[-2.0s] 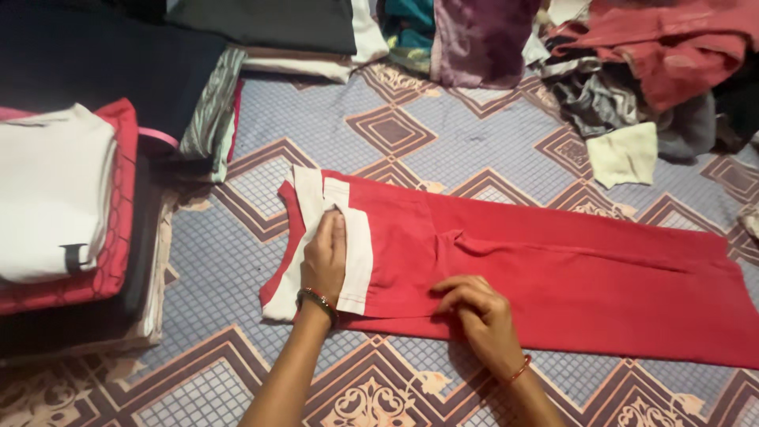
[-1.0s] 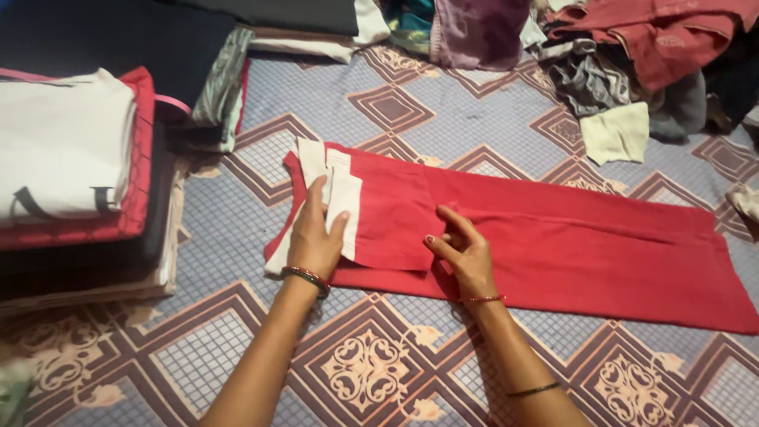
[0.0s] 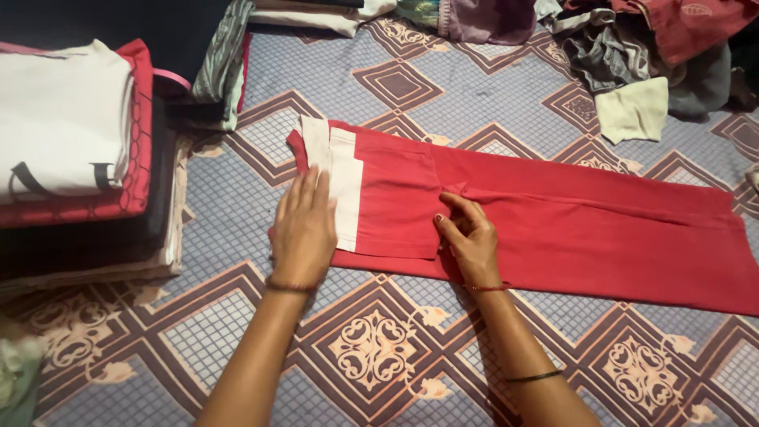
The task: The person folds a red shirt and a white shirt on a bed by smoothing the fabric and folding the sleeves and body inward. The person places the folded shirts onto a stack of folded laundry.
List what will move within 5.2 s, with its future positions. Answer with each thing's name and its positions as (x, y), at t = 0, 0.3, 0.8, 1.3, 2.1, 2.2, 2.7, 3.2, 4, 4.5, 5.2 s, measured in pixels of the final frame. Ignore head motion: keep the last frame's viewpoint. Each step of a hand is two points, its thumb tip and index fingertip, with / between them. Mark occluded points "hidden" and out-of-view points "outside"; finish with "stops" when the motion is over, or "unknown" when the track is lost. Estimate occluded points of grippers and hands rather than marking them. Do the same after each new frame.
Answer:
red T-shirt with white trim: (508, 223) (518, 233) (520, 227) (520, 227) (522, 231) (519, 228) (502, 235) stops
left hand: (334, 201)/(325, 174) (273, 259)/(263, 248) (263, 241)/(261, 222) (361, 185)/(350, 154) (328, 146)/(309, 145) (317, 137)/(302, 135) (388, 180)/(376, 153) (434, 206)/(433, 176) (517, 248)/(514, 211) (506, 238)/(497, 208) (570, 230)/(562, 198)
right hand: (437, 218)/(444, 196) (399, 223)/(396, 199) (380, 234)/(376, 203) (370, 230)/(373, 193) (392, 199)/(399, 171) (391, 197)/(398, 170) (399, 195)/(403, 166) (473, 202)/(475, 178) (545, 274)/(552, 238) (631, 271)/(636, 244) (612, 241)/(613, 213)

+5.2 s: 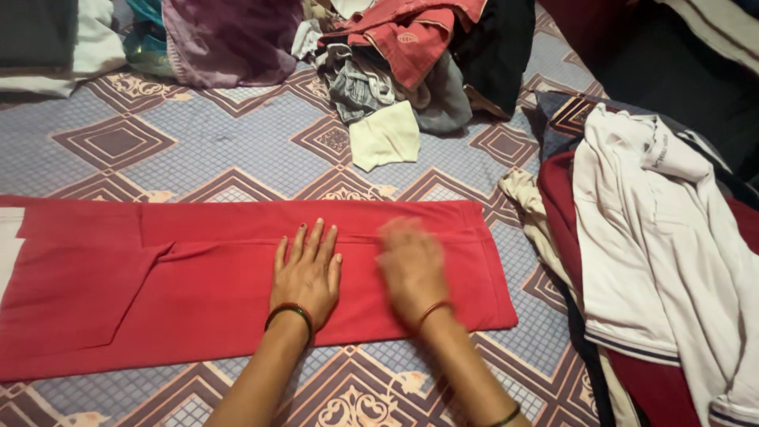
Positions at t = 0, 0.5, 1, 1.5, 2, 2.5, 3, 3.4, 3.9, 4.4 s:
red T-shirt with white trim: (231, 281) (230, 283) (183, 287) (119, 293) (117, 281) (70, 265) stops
left hand: (338, 258)/(331, 226) (337, 259)/(330, 227) (335, 262)/(326, 234) (218, 239)/(237, 219) outside (23, 264)/(7, 233) (21, 212)/(2, 183) (146, 205)/(136, 175) (128, 228)/(112, 195) (85, 256)/(63, 223)
right hand: (382, 262)/(386, 232) (454, 259)/(483, 235) (426, 246)/(435, 224) (257, 275)/(258, 243) (197, 292)/(199, 257) (187, 279)/(194, 246) (301, 216)/(322, 202) (198, 210)/(216, 182) (177, 237)/(193, 204) (270, 266)/(308, 231)

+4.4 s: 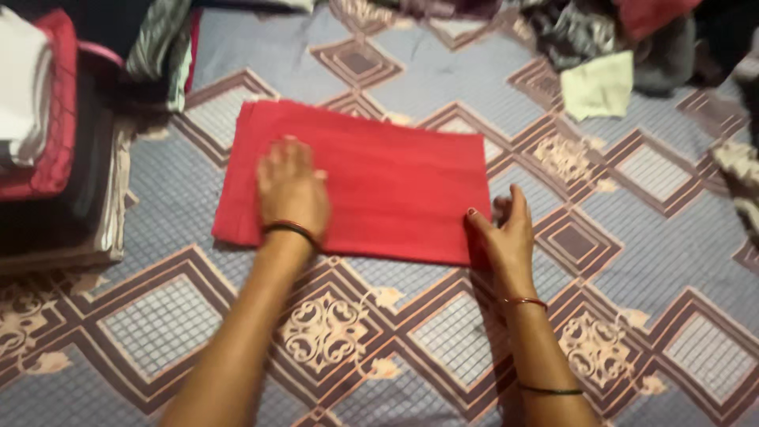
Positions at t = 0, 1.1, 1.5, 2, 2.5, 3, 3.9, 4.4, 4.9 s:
red T-shirt with white trim: (356, 184) (582, 206) (476, 234) (470, 227) (516, 231) (540, 230) (548, 221) (544, 210) (661, 59)
left hand: (332, 174)/(316, 144) (464, 142)/(457, 111) (432, 194)/(430, 174) (388, 192)/(368, 164) (534, 211)/(506, 167) (558, 225)/(532, 188) (550, 173)/(532, 146) (531, 199)/(512, 187) (574, 132)/(609, 80)
right hand: (474, 209)/(510, 181) (581, 189)/(574, 155) (457, 212)/(457, 183) (537, 190)/(554, 165) (554, 214)/(523, 197) (598, 219)/(587, 197) (553, 171)/(564, 144) (580, 233)/(597, 200) (623, 207)/(611, 186)

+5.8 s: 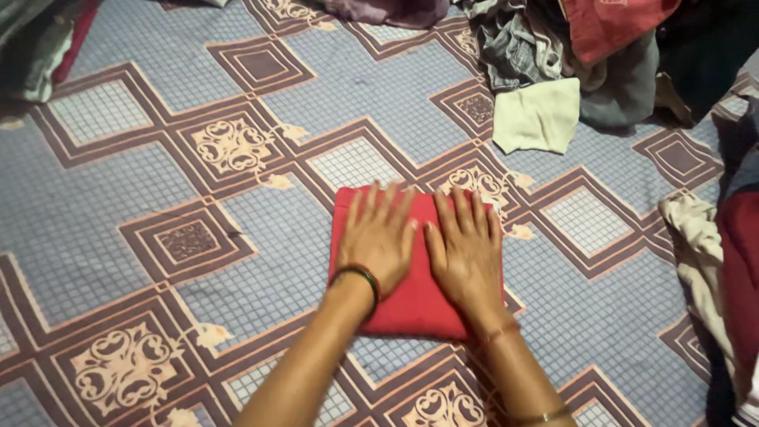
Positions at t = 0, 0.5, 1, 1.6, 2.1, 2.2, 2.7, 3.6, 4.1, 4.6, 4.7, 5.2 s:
red T-shirt with white trim: (415, 263) (421, 244) (322, 236) outside outside outside outside outside stops
left hand: (416, 226)/(410, 188) (368, 232)/(333, 197) (213, 200)/(242, 192) outside outside outside outside outside (344, 120)/(348, 97) (557, 299)/(559, 267) (556, 317)/(566, 273) (559, 309)/(566, 260)
right hand: (429, 227)/(440, 192) (475, 244)/(511, 213) (416, 228)/(409, 205) outside outside outside outside outside (391, 174)/(382, 131) (722, 306)/(751, 282) outside outside

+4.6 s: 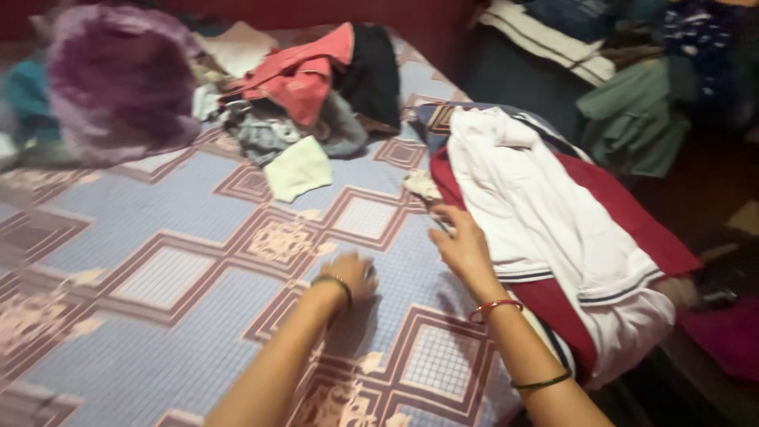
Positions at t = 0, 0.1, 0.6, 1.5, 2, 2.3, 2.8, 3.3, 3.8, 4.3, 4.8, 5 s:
white polo shirt with dark striped cuffs: (546, 225) (546, 225) (534, 208) (413, 285) (409, 296) (397, 307) (300, 233) (191, 307) (207, 315) (133, 384) (153, 331) (167, 307)
left hand: (373, 281)/(367, 260) (381, 294)/(375, 262) (383, 287)/(372, 253) (333, 238)/(344, 246) (370, 251)/(367, 227) (359, 266)/(364, 256) (44, 225)/(38, 169) outside outside outside (174, 248)/(180, 235) (107, 252)/(116, 222)
right hand: (432, 231)/(437, 211) (481, 226)/(498, 202) (551, 204)/(566, 199) (396, 300)/(399, 271) (432, 280)/(447, 273) (429, 288)/(437, 288) (488, 43)/(500, 46) (178, 303)/(159, 273) outside/(178, 382) (252, 390)/(239, 378) (360, 245)/(356, 234) (370, 217)/(367, 211)

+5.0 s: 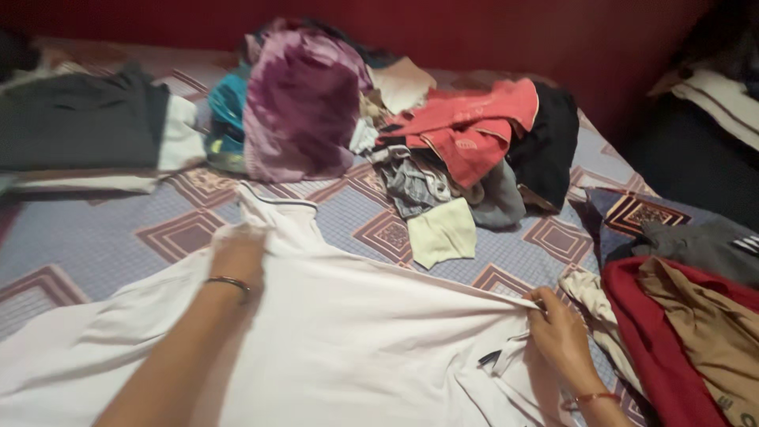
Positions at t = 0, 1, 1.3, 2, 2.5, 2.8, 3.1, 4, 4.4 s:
white polo shirt with dark striped cuffs: (302, 350) (310, 319) (281, 372) (323, 391) outside (382, 421) (373, 374) (325, 335) (306, 328)
left hand: (254, 259)/(267, 230) (382, 350)/(381, 346) outside outside outside outside outside (110, 310)/(103, 300) (124, 264)/(123, 264)
right hand: (534, 308)/(529, 298) (474, 371)/(459, 329) (521, 386)/(513, 364) outside outside outside outside (305, 339)/(305, 315) (288, 303)/(288, 290)

